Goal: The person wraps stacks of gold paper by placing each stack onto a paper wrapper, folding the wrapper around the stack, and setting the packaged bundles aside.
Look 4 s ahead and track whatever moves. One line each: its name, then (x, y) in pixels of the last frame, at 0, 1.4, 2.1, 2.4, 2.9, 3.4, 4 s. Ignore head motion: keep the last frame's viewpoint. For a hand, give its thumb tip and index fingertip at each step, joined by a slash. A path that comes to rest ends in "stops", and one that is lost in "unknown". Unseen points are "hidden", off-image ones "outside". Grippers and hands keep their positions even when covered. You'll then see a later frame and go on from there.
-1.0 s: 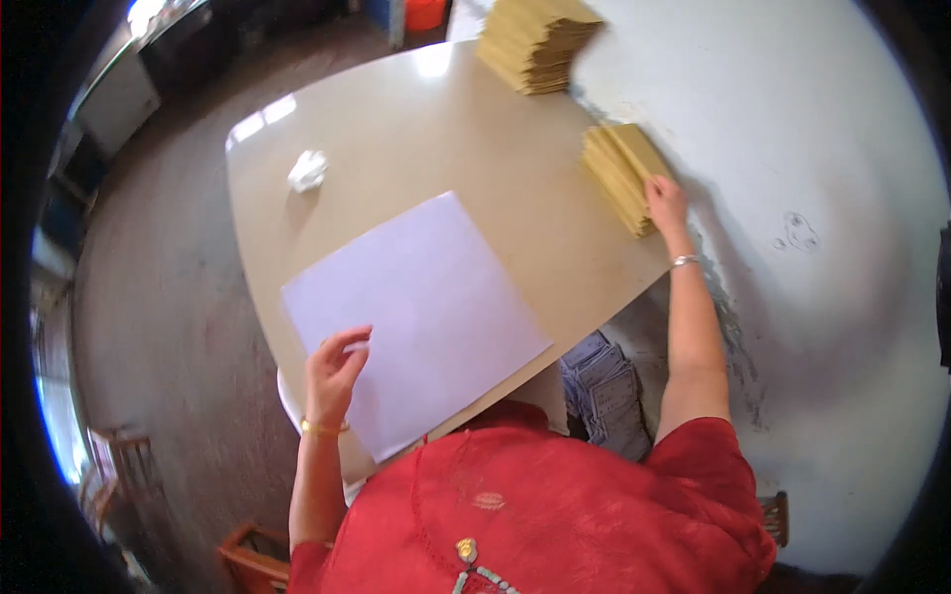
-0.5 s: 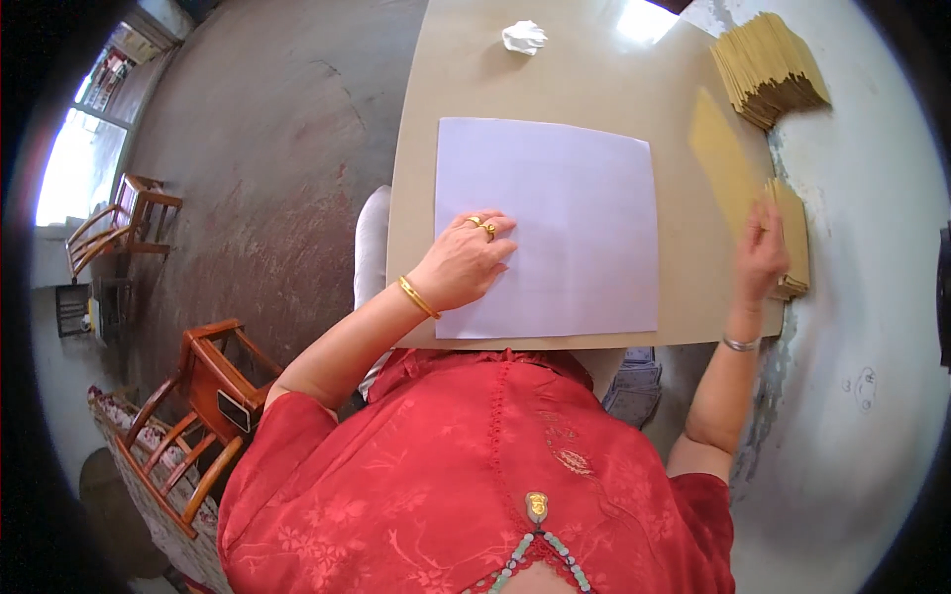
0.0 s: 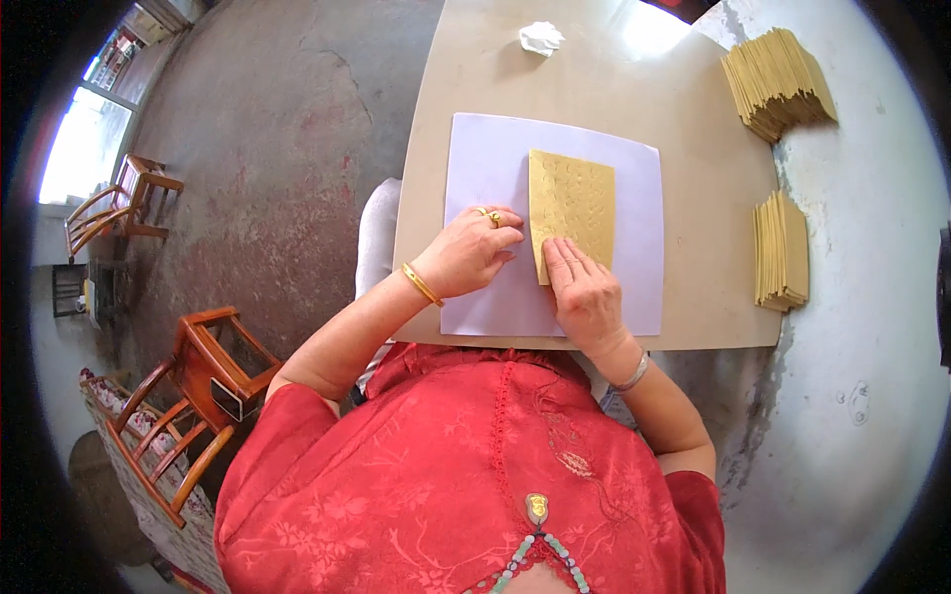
thin stack of gold paper: (572, 212) (550, 221) (557, 225) stops
white paper wrapper sheet: (553, 226) (553, 226) (553, 226) (553, 226) (555, 231) (561, 231) (533, 227)
right hand: (551, 275)/(552, 242) (564, 273)/(595, 232) (603, 254)/(617, 218) (643, 220)/(643, 196) (641, 227)/(642, 218) (641, 215)/(650, 206) (580, 242)/(583, 224)

